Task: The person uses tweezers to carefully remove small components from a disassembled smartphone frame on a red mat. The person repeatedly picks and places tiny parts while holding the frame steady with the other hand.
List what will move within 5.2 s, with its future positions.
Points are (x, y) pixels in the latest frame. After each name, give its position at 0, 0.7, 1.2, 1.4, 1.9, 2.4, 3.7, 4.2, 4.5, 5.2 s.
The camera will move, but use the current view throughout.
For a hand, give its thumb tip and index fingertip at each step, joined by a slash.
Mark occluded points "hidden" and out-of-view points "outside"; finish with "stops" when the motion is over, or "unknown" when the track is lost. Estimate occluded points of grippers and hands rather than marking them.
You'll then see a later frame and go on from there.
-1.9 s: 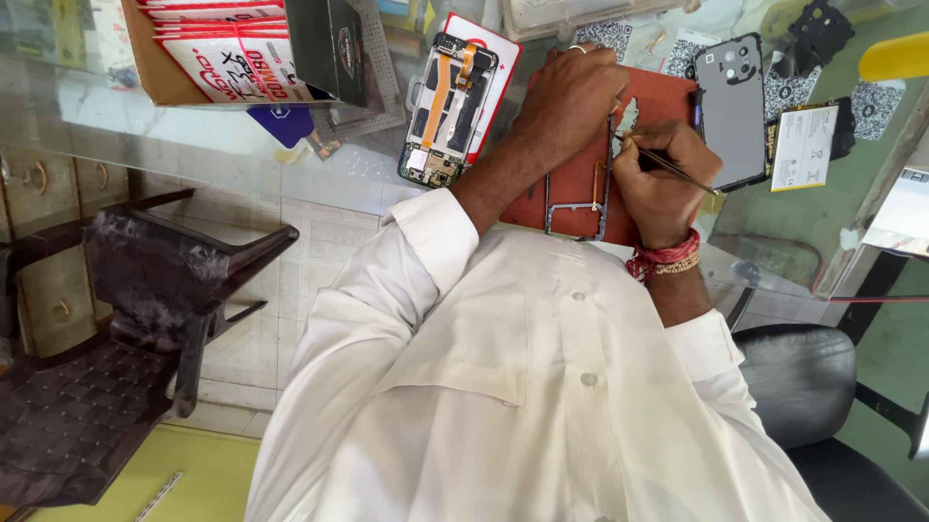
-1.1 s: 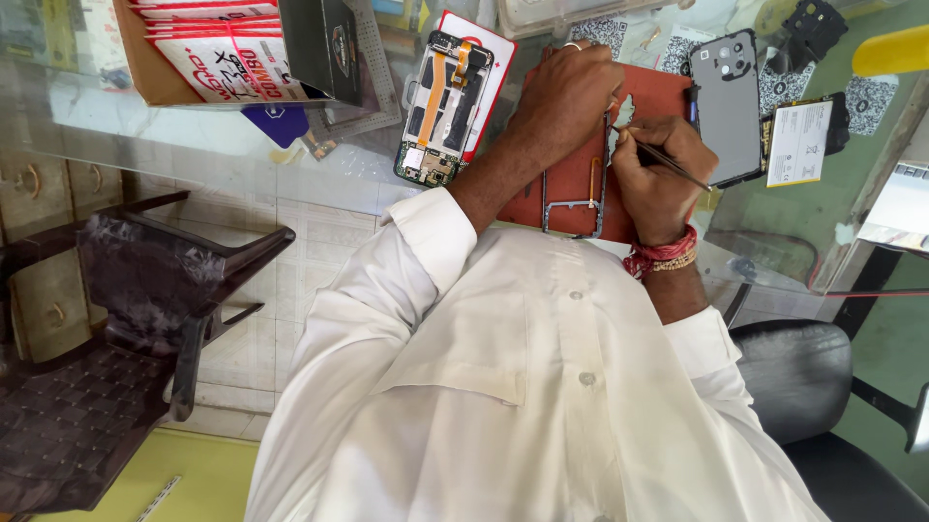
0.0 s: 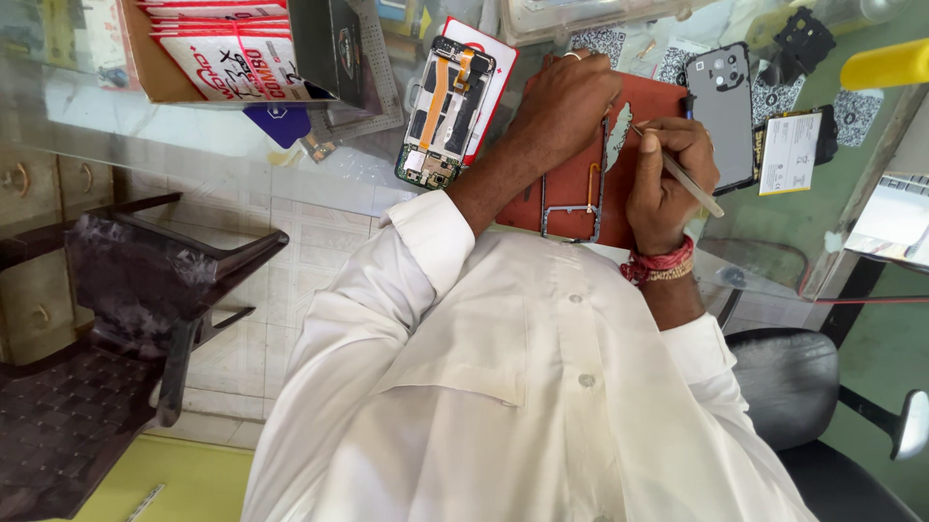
metal tweezers: (678, 171) (698, 162) (648, 169) (655, 157) (667, 143) (670, 141) (675, 148) (709, 155) (634, 173) (603, 180)
left hand: (600, 104)/(600, 111) (624, 130)/(625, 125) (604, 96)/(600, 93) (600, 113)/(600, 107) (595, 100)/(602, 111) (597, 101)/(600, 112) (595, 103)/(598, 118) (608, 134)/(608, 136) (597, 132)/(595, 139) (600, 134)/(595, 133)
right hand: (648, 131)/(650, 138) (673, 142)/(674, 142) (623, 149)/(628, 145) (627, 137)/(629, 133) (634, 129)/(630, 128) (632, 128)/(627, 131) (641, 132)/(636, 133) (679, 140)/(665, 138) (630, 177)/(622, 166) (588, 177)/(604, 166)

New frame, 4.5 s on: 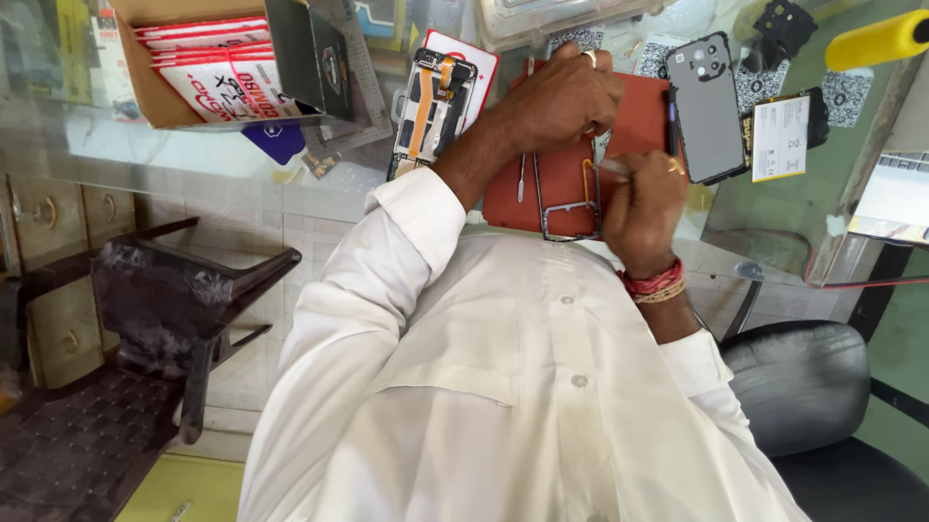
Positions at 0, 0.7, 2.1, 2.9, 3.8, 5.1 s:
metal tweezers: (624, 168) (595, 178) (584, 142) (604, 186) (629, 197) (709, 234)
hollow smartphone frame: (566, 177) (566, 180) (552, 157) (551, 160) (587, 158) (609, 153)
thin metal pry tool: (525, 130) (525, 130) (525, 130) (525, 130) (482, 92) (523, 100)
left hand: (587, 131)/(585, 137) (589, 133)/(585, 132) (515, 104)/(509, 101) (527, 135)/(515, 125) (485, 126)/(474, 120) (588, 180)/(641, 124)
right hand: (620, 173)/(612, 162) (580, 175)/(595, 163) (557, 120)/(565, 112) (583, 173)/(598, 174) (607, 179)/(623, 183) (700, 210)/(715, 189)

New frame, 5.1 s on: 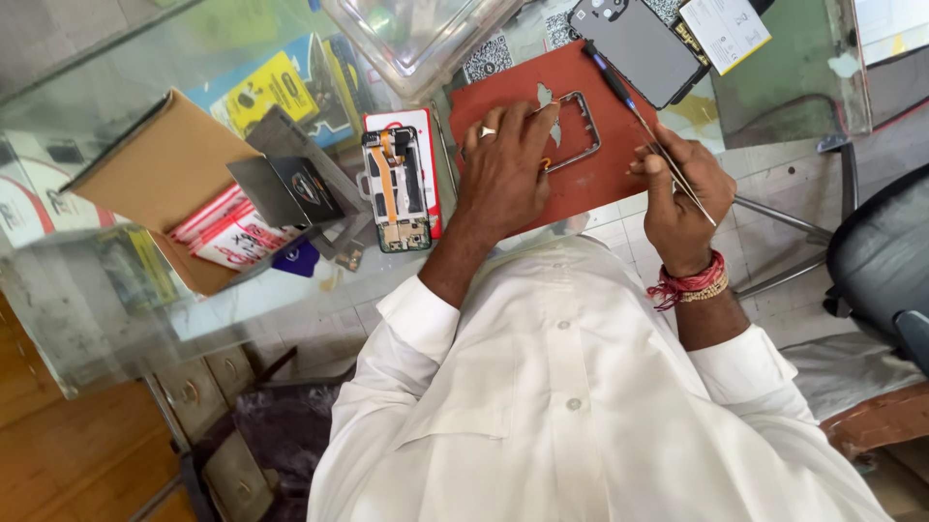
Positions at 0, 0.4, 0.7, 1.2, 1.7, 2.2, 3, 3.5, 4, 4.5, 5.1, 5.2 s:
metal tweezers: (675, 170) (643, 170) (636, 171) (637, 172) (651, 161) (637, 161) stops
hollow smartphone frame: (544, 141) (525, 134) (520, 137) (517, 142) (510, 140) stops
left hand: (542, 171)/(553, 102) (578, 157)/(567, 93) (581, 156)/(564, 78) (577, 154)/(563, 82) (575, 151)/(559, 82) (571, 155)/(558, 82) stops
right hand: (653, 151)/(656, 124) (616, 159)/(621, 149) (608, 158)/(613, 148) (605, 152)/(610, 147) (609, 140)/(614, 136) (596, 146)/(607, 144) (599, 145)/(605, 143) (599, 146)/(605, 144) (596, 146)/(600, 145) stops

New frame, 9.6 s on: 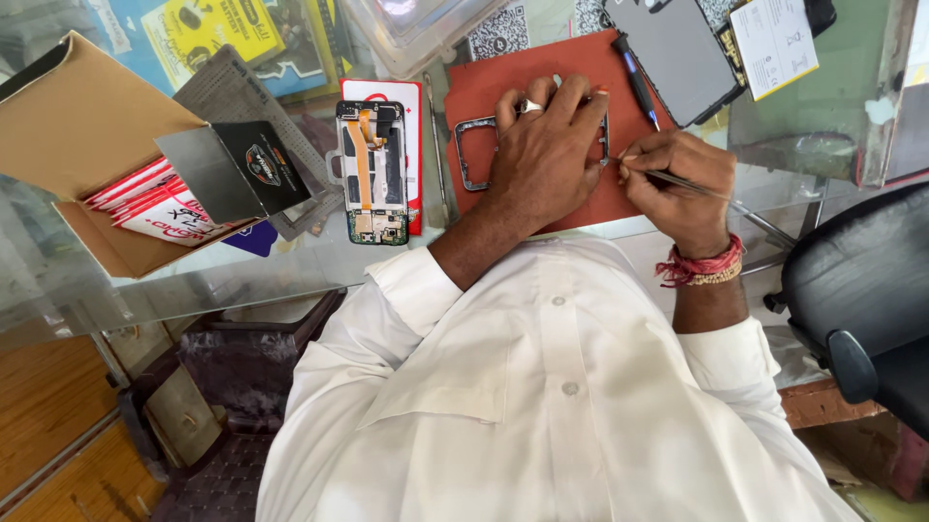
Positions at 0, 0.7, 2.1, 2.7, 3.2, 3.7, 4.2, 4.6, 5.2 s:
metal tweezers: (668, 177) (671, 175) (675, 171) (675, 116) (680, 125) (668, 194) (668, 188) stops
right hand: (628, 164)/(634, 163) (628, 160)/(631, 157) (632, 154)/(631, 151) (625, 107)/(627, 106) (625, 112)/(629, 111) (631, 168)/(636, 159) stops

